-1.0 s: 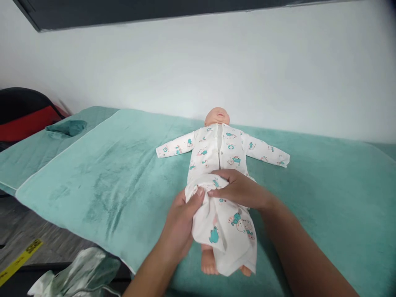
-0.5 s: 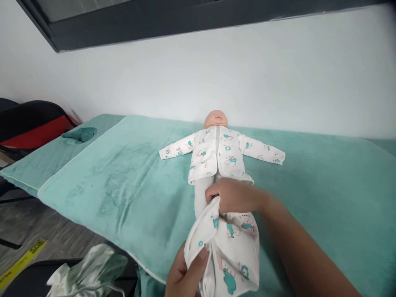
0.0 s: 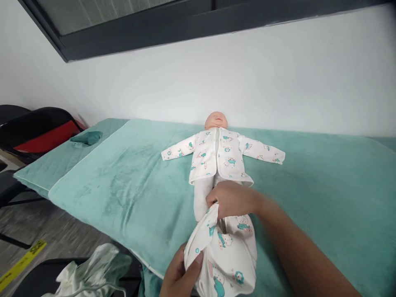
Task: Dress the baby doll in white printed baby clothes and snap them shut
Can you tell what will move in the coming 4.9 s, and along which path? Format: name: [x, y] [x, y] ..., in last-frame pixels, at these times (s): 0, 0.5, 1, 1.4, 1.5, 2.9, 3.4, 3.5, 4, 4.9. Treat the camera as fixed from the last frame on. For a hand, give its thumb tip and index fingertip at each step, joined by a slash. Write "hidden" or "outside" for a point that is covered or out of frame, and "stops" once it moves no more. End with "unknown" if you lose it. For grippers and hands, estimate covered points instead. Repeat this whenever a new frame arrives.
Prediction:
white printed baby pants: [223, 254] [221, 241] [214, 230] [210, 213] [211, 213] [214, 209] stops
right hand: [216, 215]/[222, 215] [214, 213]/[224, 206] [214, 209]/[213, 205] [211, 198]/[206, 193] [212, 194]/[207, 191] [215, 191]/[213, 188] [222, 172]/[224, 168] [225, 166]/[224, 168] [282, 163]/[293, 174] [237, 177]/[239, 175]

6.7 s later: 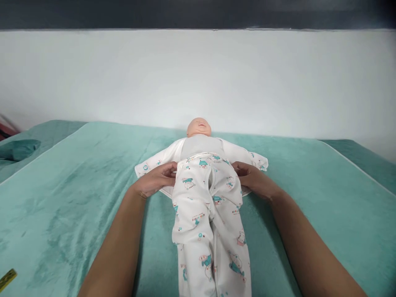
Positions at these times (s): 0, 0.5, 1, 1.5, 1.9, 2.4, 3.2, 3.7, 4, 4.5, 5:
white printed baby pants: [209, 219] [210, 220] [213, 218] [214, 219] [211, 220] [209, 217] [208, 218] [208, 213] [208, 207] [209, 204] [208, 200]
baby doll: [206, 181] [206, 181] [208, 180] [209, 180] [206, 180] [206, 179] [204, 178] [204, 175] [204, 174] [203, 172] [203, 170]
left hand: [181, 184]/[185, 172] [181, 174]/[179, 171] [181, 173]/[184, 169] [183, 169]/[178, 168] [182, 165]/[178, 162] [182, 161]/[181, 159] [183, 154]/[185, 155] [185, 151]/[186, 153] [181, 146]/[182, 152] [185, 146]/[184, 149] [181, 138]/[181, 142]
right hand: [230, 182]/[228, 176] [227, 174]/[230, 175] [226, 169]/[234, 175] [222, 171]/[228, 166] [221, 173]/[225, 173] [227, 166]/[226, 160] [225, 159]/[224, 155] [218, 147]/[217, 152] [216, 140]/[217, 145] [211, 141]/[213, 145] [213, 138]/[216, 143]

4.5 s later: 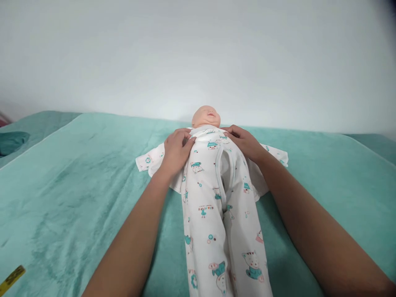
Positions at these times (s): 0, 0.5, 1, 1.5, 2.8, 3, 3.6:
white printed baby pants: [222, 208] [219, 202] [218, 203] [218, 202] [226, 202] stops
baby doll: [216, 171] [215, 169] [214, 169] [213, 168] [218, 164] [220, 163] [219, 161]
left hand: [193, 140]/[192, 143] [187, 131]/[187, 135] [189, 132]/[190, 131] [191, 140]/[198, 134] [202, 164]/[203, 159] [204, 161]/[204, 160] unknown
right hand: [224, 134]/[225, 139] [225, 130]/[229, 137] [223, 129]/[228, 134] [225, 132]/[219, 132] [234, 159]/[227, 156] [235, 161]/[227, 156] [234, 157]/[227, 153]

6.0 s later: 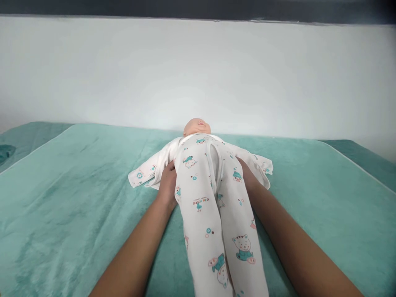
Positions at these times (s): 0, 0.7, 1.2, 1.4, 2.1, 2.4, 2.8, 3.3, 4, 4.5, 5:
white printed baby pants: [217, 211] [215, 211] [211, 214] [210, 218] [211, 222] [210, 221] [208, 224] [209, 248] stops
white printed baby shirt: [200, 160] [200, 160] [200, 160] [200, 160] [200, 160] [200, 160] [200, 160] [206, 173] [199, 174] [201, 177] [206, 182]
baby doll: [209, 172] [207, 172] [206, 175] [207, 177] [210, 181] [209, 180] [207, 181] [206, 188] stops
right hand: [224, 159]/[217, 160] [223, 163]/[216, 156] [223, 169]/[218, 163] [226, 196]/[218, 184] [241, 222]/[238, 223] [246, 229]/[239, 229] [228, 218]/[226, 214] [256, 204]/[247, 197] [218, 220]/[208, 211] [212, 152]/[211, 149] [203, 148]/[203, 153]

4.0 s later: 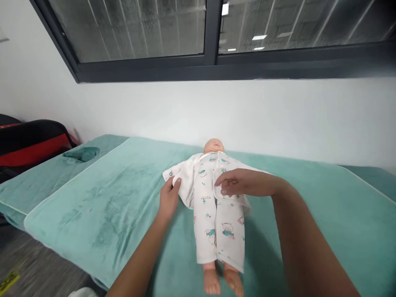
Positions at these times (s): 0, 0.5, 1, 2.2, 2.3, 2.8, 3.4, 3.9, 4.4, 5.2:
white printed baby shirt: [213, 177] [216, 182] [220, 188] [223, 188] [222, 189] [221, 188] [221, 187] [222, 187] [222, 188] [219, 182]
left hand: [179, 178]/[183, 179] [201, 158]/[205, 160] [210, 153]/[213, 153] [213, 154]/[217, 154] [212, 154]/[218, 154] [212, 152]/[215, 154] [213, 154]/[218, 154] [212, 153]/[220, 152] [209, 154]/[217, 153] [209, 162]/[213, 163]
right hand: [221, 189]/[216, 189] [223, 159]/[223, 158] [217, 156]/[217, 160] [219, 155]/[219, 155] [219, 155]/[218, 155] [220, 155]/[219, 155] [219, 155]/[218, 155] [218, 155]/[216, 156] [217, 156]/[217, 155] [214, 167]/[219, 167]

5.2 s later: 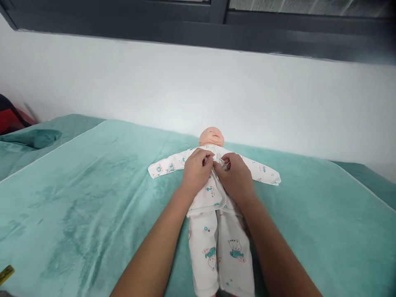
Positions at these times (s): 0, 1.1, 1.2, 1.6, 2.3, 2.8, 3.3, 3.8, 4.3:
left hand: [209, 157]/[215, 158] [220, 160]/[217, 160] [220, 160]/[217, 160] [221, 162]/[217, 160] [214, 164]/[214, 158] [219, 167]/[216, 160] [215, 169]/[217, 159] [213, 166]/[216, 160] [213, 166]/[215, 159]
right hand: [216, 163]/[221, 163] [219, 164]/[219, 160] [218, 165]/[218, 161] [216, 167]/[217, 162] [213, 171]/[217, 161] stops

